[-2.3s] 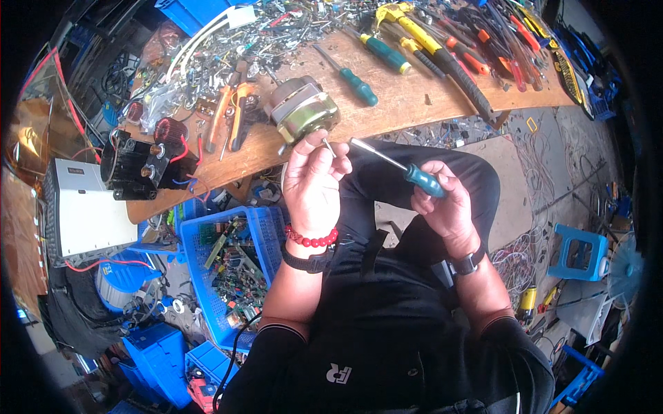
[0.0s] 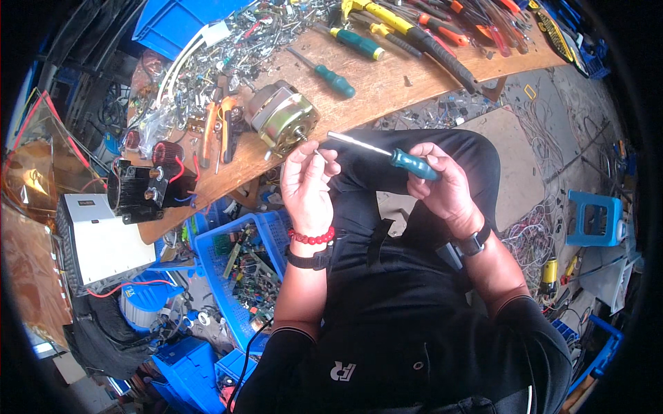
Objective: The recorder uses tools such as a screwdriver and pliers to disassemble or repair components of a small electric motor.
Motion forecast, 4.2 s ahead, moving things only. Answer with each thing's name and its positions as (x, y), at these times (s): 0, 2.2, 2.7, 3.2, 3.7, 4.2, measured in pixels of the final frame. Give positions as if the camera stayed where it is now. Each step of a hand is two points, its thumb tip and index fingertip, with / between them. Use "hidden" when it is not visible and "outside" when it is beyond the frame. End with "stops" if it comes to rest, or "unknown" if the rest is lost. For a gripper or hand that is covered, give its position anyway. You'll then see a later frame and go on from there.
long thin metal bolt: (317, 153) (317, 194) (333, 193) (348, 184) (343, 184) hidden
left hand: (313, 160)/(312, 143) (308, 194)/(309, 189) (327, 194)/(324, 188) (347, 186)/(344, 183) (335, 177)/(332, 178) (302, 103)/(292, 106)

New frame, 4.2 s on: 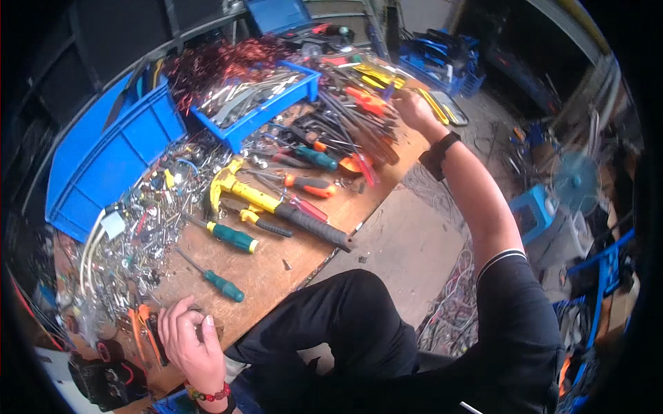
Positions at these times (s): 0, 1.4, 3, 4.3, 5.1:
blue-handled driver: (388, 91) hidden (356, 292) (397, 121) (351, 92)
small electric motor: (199, 325) hidden (195, 377) (197, 331) (199, 329)
left hand: (204, 320)/(197, 323) (212, 319)/(201, 320) (331, 315)/(343, 303) (182, 310)/(180, 312) (180, 309)/(177, 307)
right hand: (394, 103)/(393, 98) (394, 98)/(395, 95) (373, 268)/(360, 242) (410, 104)/(411, 102) (404, 202)/(402, 197)

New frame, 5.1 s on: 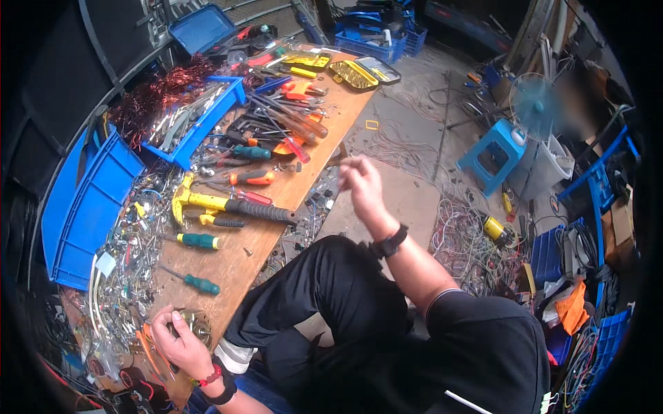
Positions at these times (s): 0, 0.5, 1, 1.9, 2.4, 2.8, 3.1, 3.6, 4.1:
left hand: (172, 314)/(171, 315) (171, 316)/(168, 314) (169, 316)/(166, 315) (166, 306)/(164, 310) (163, 297)/(158, 301) (166, 296)/(162, 300) (167, 298)/(163, 304) (168, 314)/(168, 320) (170, 324)/(170, 327)
right hand: (344, 168)/(342, 164) (315, 220)/(311, 220) (313, 225)/(309, 225) (311, 228)/(308, 229) (309, 239)/(304, 239) (299, 245)/(296, 245) (321, 229)/(317, 230) (378, 100)/(379, 100) (366, 82)/(368, 84)

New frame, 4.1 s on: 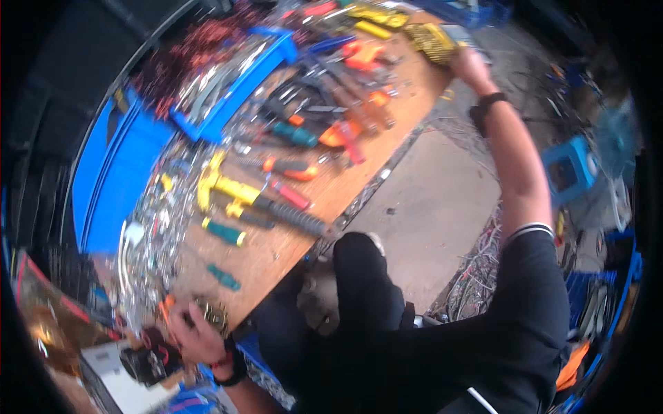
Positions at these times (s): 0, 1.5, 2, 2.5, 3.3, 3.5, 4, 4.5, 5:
long thin metal bolt: hidden hidden hidden hidden hidden hidden (238, 358) (288, 323) (287, 319)
small metal socket bit: hidden hidden hidden hidden (412, 165) (373, 203) (302, 269) (289, 326) (285, 330)
left hand: (190, 306)/(190, 308) (189, 302)/(188, 303) (188, 303)/(189, 304) (190, 302)/(190, 304) (176, 312)/(174, 307) (170, 326)/(168, 321) (224, 357)/(224, 353) (283, 329)/(288, 320) (292, 324)/(285, 318)
right hand: (454, 56)/(455, 57) (457, 62)/(455, 59) (454, 60)/(455, 58) (462, 50)/(465, 48) (420, 165)/(411, 175) (391, 199)/(379, 206) (317, 266)/(312, 270) (294, 325)/(292, 323) (293, 333)/(283, 326)

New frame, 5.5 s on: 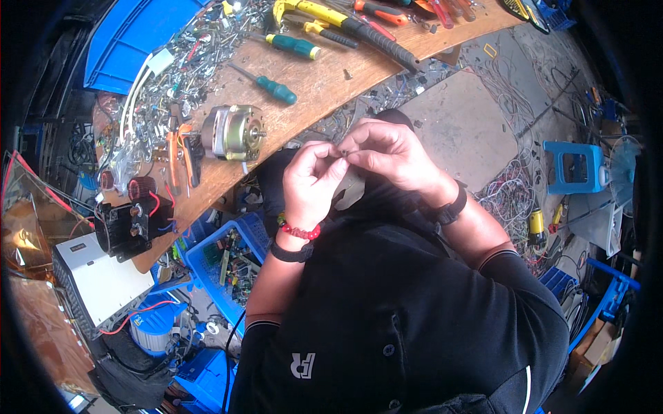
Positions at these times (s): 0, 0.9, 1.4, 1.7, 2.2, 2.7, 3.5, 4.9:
long thin metal bolt: (340, 154) (332, 150) (331, 154) (332, 152) (336, 155) (334, 157) (334, 153) (302, 165)
left hand: (344, 161)/(337, 155) (334, 157)/(332, 148) (336, 161)/(333, 151) (331, 161)/(328, 149) (337, 161)/(331, 150) (329, 161)/(324, 154) (329, 155)/(327, 148) (289, 168)/(288, 159)
right hand: (353, 157)/(344, 154) (350, 160)/(343, 150) (347, 155)/(342, 156) (348, 153)/(345, 155) (347, 154)/(343, 154) (347, 160)/(343, 158) (348, 153)/(345, 158) (325, 82)/(332, 61)

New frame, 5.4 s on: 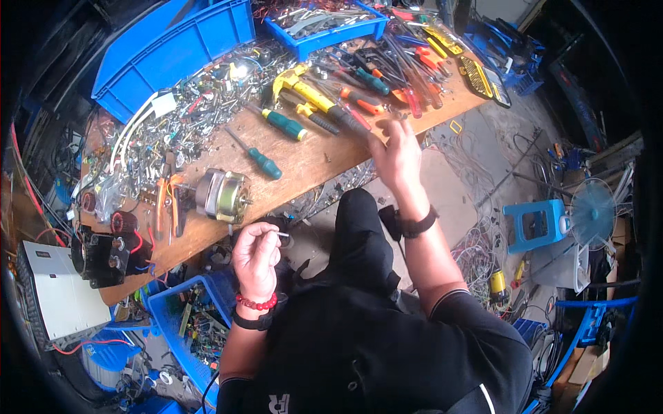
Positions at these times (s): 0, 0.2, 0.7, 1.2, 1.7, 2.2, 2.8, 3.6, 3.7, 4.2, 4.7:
teal-handled nut driver: (365, 77) (365, 77) (365, 77) (365, 77) (379, 75) (390, 172) (375, 185) (376, 188) (379, 188) (406, 88) (365, 82)
long thin metal bolt: (281, 234) (279, 235) (274, 238) (280, 237) (280, 236) (324, 175) (328, 190) (325, 192) (313, 195) (293, 208) (311, 200)
left hand: (269, 234)/(269, 228) (268, 236)/(269, 229) (264, 237)/(264, 232) (269, 236)/(270, 231) (269, 236)/(269, 231) (307, 181)/(307, 168) (316, 193)/(315, 184) (313, 196)/(313, 187) (297, 197)/(298, 187) (264, 201)/(269, 190) (301, 203)/(298, 192)
right hand: (372, 138)/(380, 128) (377, 125)/(384, 119) (406, 112)/(419, 106) (392, 94)/(403, 87) (389, 87)/(404, 83) (419, 166)/(401, 165) (405, 175)/(387, 173) (411, 180)/(396, 176) (418, 177)/(404, 171) (426, 97)/(427, 97) (366, 161)/(359, 157)

